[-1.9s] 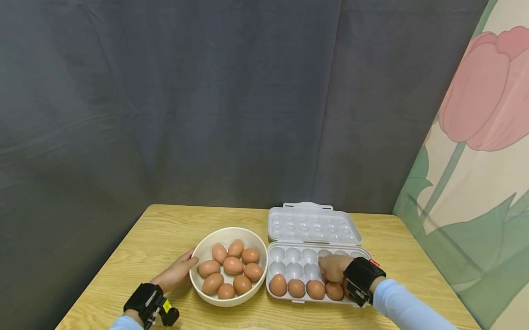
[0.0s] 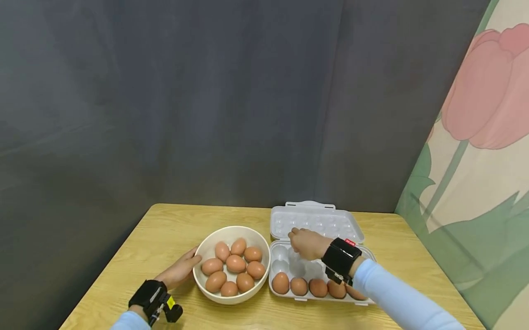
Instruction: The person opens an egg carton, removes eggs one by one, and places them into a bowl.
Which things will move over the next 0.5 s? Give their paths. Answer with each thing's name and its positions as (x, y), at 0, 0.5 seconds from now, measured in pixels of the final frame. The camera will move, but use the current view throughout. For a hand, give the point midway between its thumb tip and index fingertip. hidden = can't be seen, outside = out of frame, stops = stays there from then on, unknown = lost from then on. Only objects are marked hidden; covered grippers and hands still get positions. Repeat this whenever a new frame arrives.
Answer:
right hand: (302, 250) (277, 248)

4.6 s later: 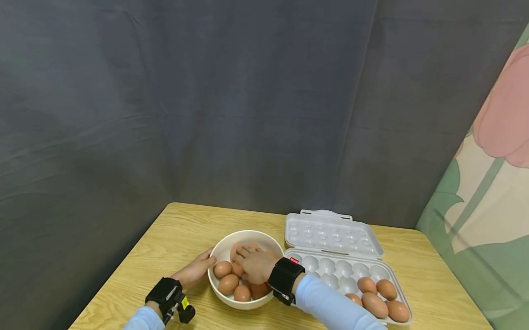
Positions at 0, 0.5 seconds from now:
right hand: (243, 268) (258, 261)

